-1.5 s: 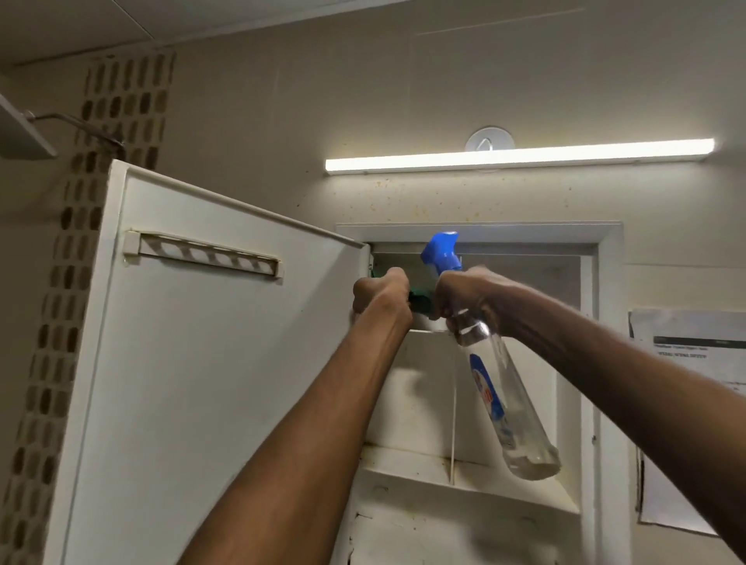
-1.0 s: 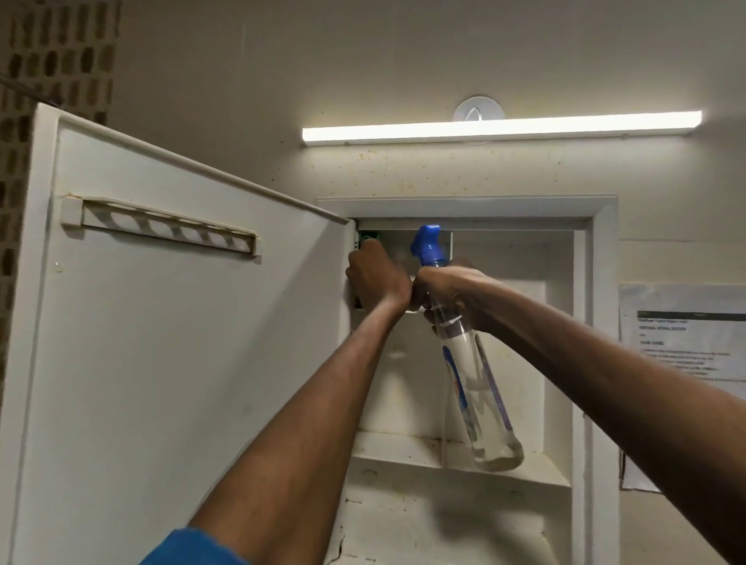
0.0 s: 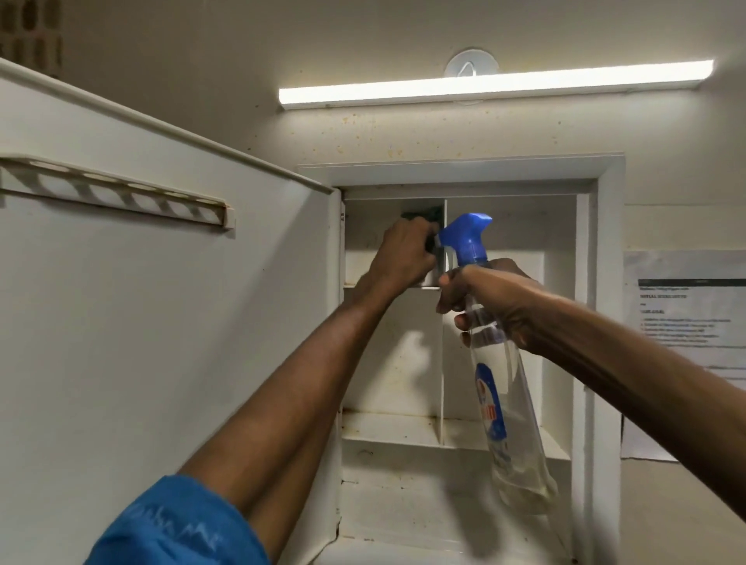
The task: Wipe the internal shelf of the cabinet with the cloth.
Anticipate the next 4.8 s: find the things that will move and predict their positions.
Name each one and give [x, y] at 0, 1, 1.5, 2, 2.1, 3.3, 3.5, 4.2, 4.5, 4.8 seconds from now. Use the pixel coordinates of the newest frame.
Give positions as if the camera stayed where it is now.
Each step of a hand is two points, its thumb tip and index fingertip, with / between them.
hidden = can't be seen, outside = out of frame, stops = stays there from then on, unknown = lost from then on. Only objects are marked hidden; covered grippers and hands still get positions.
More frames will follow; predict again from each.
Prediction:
green cloth: [424, 222] [412, 228] [414, 264] [369, 211] [379, 219] [428, 238] [427, 251] [393, 275] [395, 272] [399, 272]
clear spray bottle with blue nozzle: [499, 368] [479, 372] [481, 373] [484, 369] [481, 368] [512, 380] [519, 384] [490, 404] [488, 409] [501, 404]
left hand: [426, 252]/[434, 248] [398, 226]/[400, 216] [429, 274]/[398, 269] [382, 246]/[380, 246] [384, 251]/[379, 245] [443, 263]/[428, 250] [421, 266]/[418, 270] [388, 273]/[384, 268] [387, 273]/[380, 273] [422, 262]/[410, 269]
right hand: [442, 310]/[438, 297] [416, 307]/[416, 290] [424, 304]/[429, 293] [429, 301]/[433, 288] [422, 303]/[424, 288] [459, 315]/[461, 298] [464, 321]/[466, 303] [433, 338]/[435, 320] [423, 345]/[426, 327] [429, 338]/[439, 322]

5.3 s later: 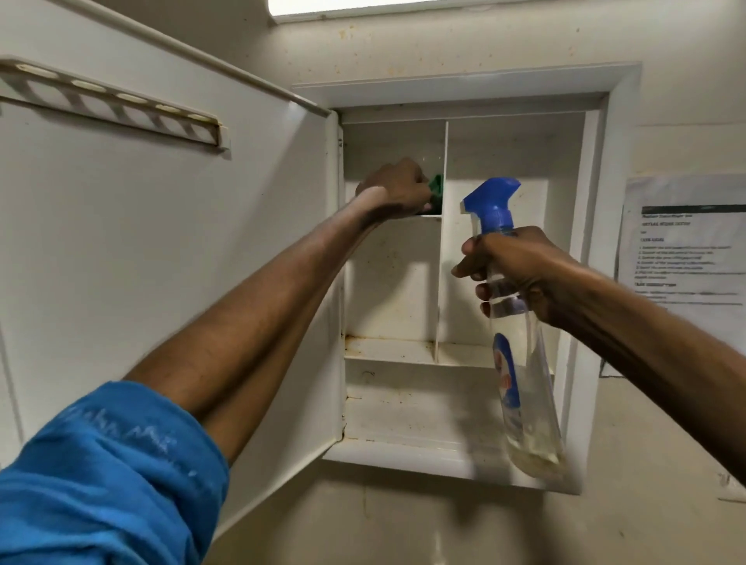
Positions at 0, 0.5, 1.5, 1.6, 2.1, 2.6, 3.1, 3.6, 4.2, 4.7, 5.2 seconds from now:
green cloth: [435, 192] [379, 201] [367, 235] [373, 235] [382, 246] [390, 261] [408, 313] [370, 281] [427, 241] [429, 257] [424, 332]
clear spray bottle with blue nozzle: [516, 333] [503, 370] [458, 346] [458, 347] [475, 375] [455, 404] [457, 430] [460, 424] [475, 384] [486, 432] [485, 473]
left hand: [429, 197]/[425, 208] [377, 216]/[378, 208] [374, 266]/[359, 231] [379, 265]/[366, 234] [379, 274]/[387, 241] [387, 288]/[400, 253] [391, 319]/[407, 310] [370, 287]/[383, 286] [424, 262]/[434, 252] [419, 291]/[422, 250] [407, 344]/[421, 317]
right hand: [455, 267]/[463, 253] [441, 278]/[450, 281] [407, 298]/[413, 284] [407, 299]/[413, 285] [423, 318]/[431, 302] [412, 347]/[418, 334] [414, 364]/[420, 346] [415, 354]/[420, 335] [422, 318]/[432, 305] [444, 367]/[451, 345] [442, 398]/[453, 376]

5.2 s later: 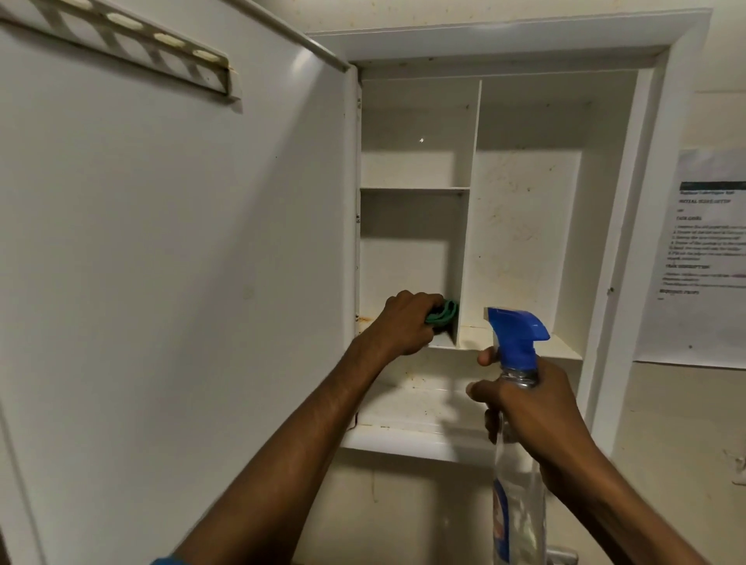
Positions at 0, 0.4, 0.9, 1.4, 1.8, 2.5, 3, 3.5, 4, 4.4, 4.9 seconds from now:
green cloth: [442, 315] [440, 317] [412, 271] [406, 218] [410, 237] [404, 283] [388, 327] [391, 320] [414, 312] [440, 316] [439, 329]
clear spray bottle with blue nozzle: [519, 464] [501, 468] [555, 467] [451, 392] [410, 386] [451, 435] [510, 471] [519, 464] [519, 440] [524, 451] [531, 460]
left hand: [424, 327]/[438, 298] [422, 329]/[438, 317] [402, 288]/[414, 282] [370, 246]/[390, 194] [375, 239]/[413, 213] [386, 290]/[404, 265] [380, 320]/[367, 317] [385, 315]/[375, 310] [413, 304]/[395, 306] [437, 322]/[435, 330] [434, 333]/[434, 336]
right hand: [469, 385]/[481, 362] [452, 382]/[464, 362] [505, 380]/[515, 353] [416, 322]/[417, 309] [379, 328]/[380, 315] [407, 375]/[406, 358] [454, 397]/[449, 371] [463, 390]/[459, 367] [466, 361]/[462, 342] [468, 368]/[468, 344] [474, 377]/[473, 351]

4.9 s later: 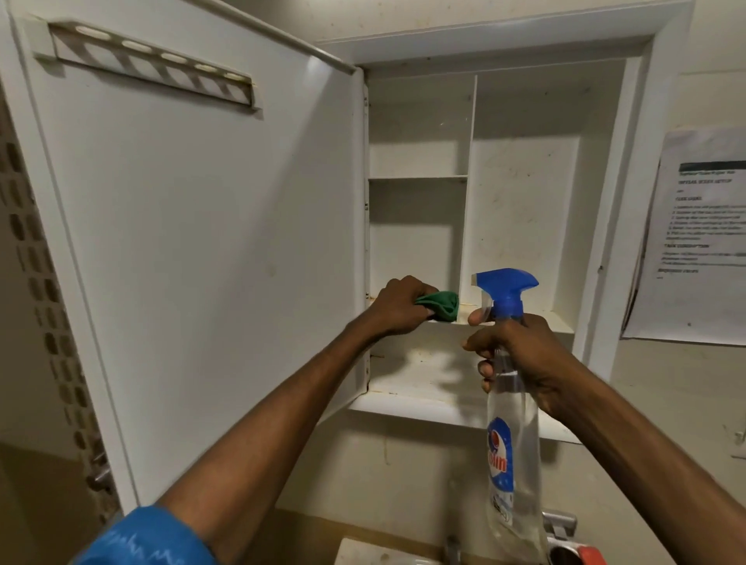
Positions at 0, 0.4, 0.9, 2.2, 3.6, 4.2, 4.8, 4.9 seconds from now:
green cloth: [439, 305] [427, 314] [385, 366] [402, 330] [535, 349] [538, 351] [538, 374] [538, 373]
clear spray bottle with blue nozzle: [513, 416] [516, 465] [499, 485] [490, 461] [576, 500] [556, 524] stops
left hand: [435, 309]/[436, 312] [411, 322]/[428, 304] [380, 375]/[383, 360] [434, 344]/[424, 336] [542, 366]/[544, 348] [524, 369]/[535, 357] [515, 384]/[523, 367] [515, 384]/[525, 368]
right hand: [465, 345]/[466, 323] [457, 387]/[462, 367] [441, 415]/[443, 388] [461, 400]/[464, 379] [546, 431]/[551, 421] [516, 443]/[535, 426] [526, 437]/[541, 436] [522, 439]/[540, 437]

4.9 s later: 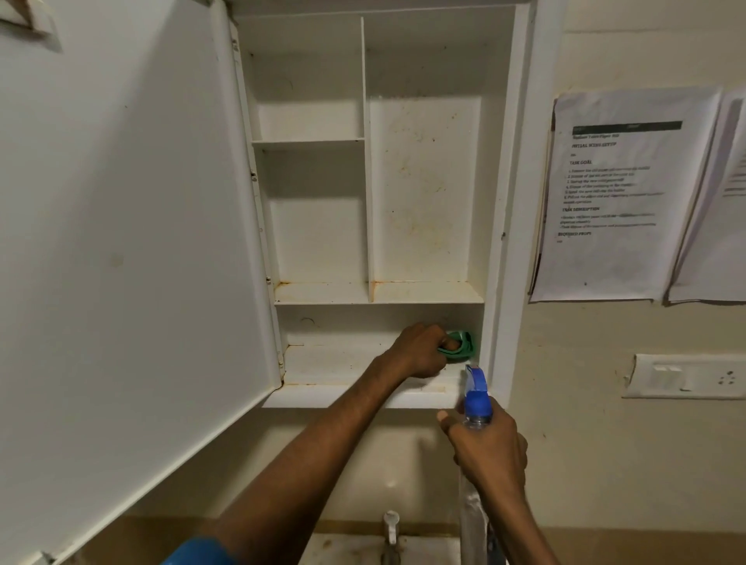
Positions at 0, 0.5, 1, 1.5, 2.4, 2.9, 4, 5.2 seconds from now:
green cloth: [458, 345] [434, 357] [408, 354] [341, 354] [312, 369] [379, 367] [467, 340] [421, 380]
clear spray bottle with blue nozzle: [473, 499] [470, 519] [398, 497] [373, 498] [391, 488] [463, 491] [551, 556] outside
left hand: [436, 359]/[446, 341] [405, 354]/[434, 347] [392, 345]/[399, 351] [331, 341]/[326, 349] [342, 341]/[331, 345] [400, 324]/[395, 326] [463, 353]/[456, 361] [411, 389]/[426, 385]
right hand: [442, 414]/[459, 410] [428, 440]/[449, 432] [358, 423]/[375, 424] [335, 425]/[351, 420] [343, 406]/[357, 406] [408, 412]/[424, 409] [493, 446]/[506, 439] [521, 469]/[533, 453]

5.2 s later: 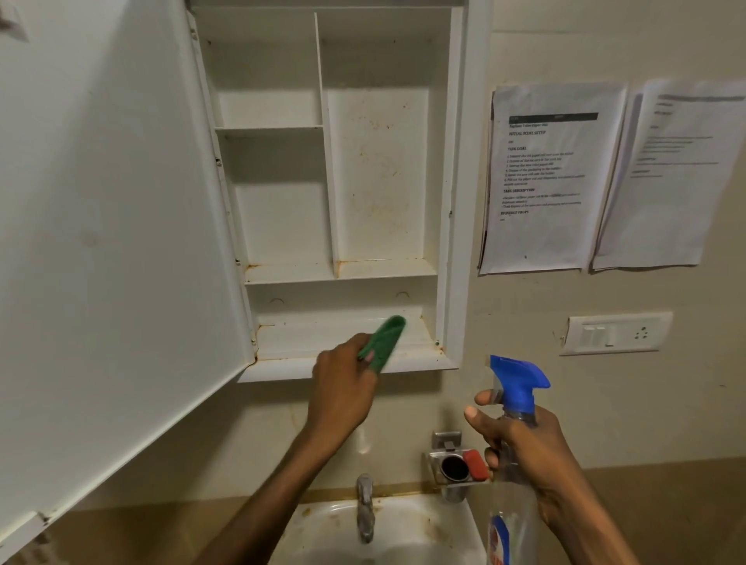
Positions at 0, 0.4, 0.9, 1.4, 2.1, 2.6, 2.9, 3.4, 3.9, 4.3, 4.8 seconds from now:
green cloth: [382, 343] [330, 490] [338, 166] [338, 102] [337, 46] [353, 57] [402, 62] [405, 62] [410, 61] [409, 76] [404, 115]
clear spray bottle with blue nozzle: [512, 501] [473, 475] [445, 270] [452, 182] [440, 162] [467, 214] [482, 230] [469, 246] [424, 254] [418, 251] [433, 281]
left hand: [374, 351]/[387, 347] [325, 464]/[336, 470] [345, 174]/[334, 159] [358, 129]/[347, 106] [360, 62]/[326, 41] [393, 68]/[359, 41] [426, 97]/[420, 53] [407, 113]/[425, 57] [401, 93]/[416, 79] [402, 109]/[416, 86] [407, 146]/[428, 104]
right hand: [466, 408]/[477, 397] [436, 398]/[451, 387] [400, 188]/[402, 176] [395, 117]/[392, 102] [400, 93]/[402, 88] [425, 153]/[427, 146] [440, 175]/[443, 157] [430, 190]/[432, 173] [401, 183]/[407, 181] [396, 186]/[404, 182] [402, 212]/[407, 211]

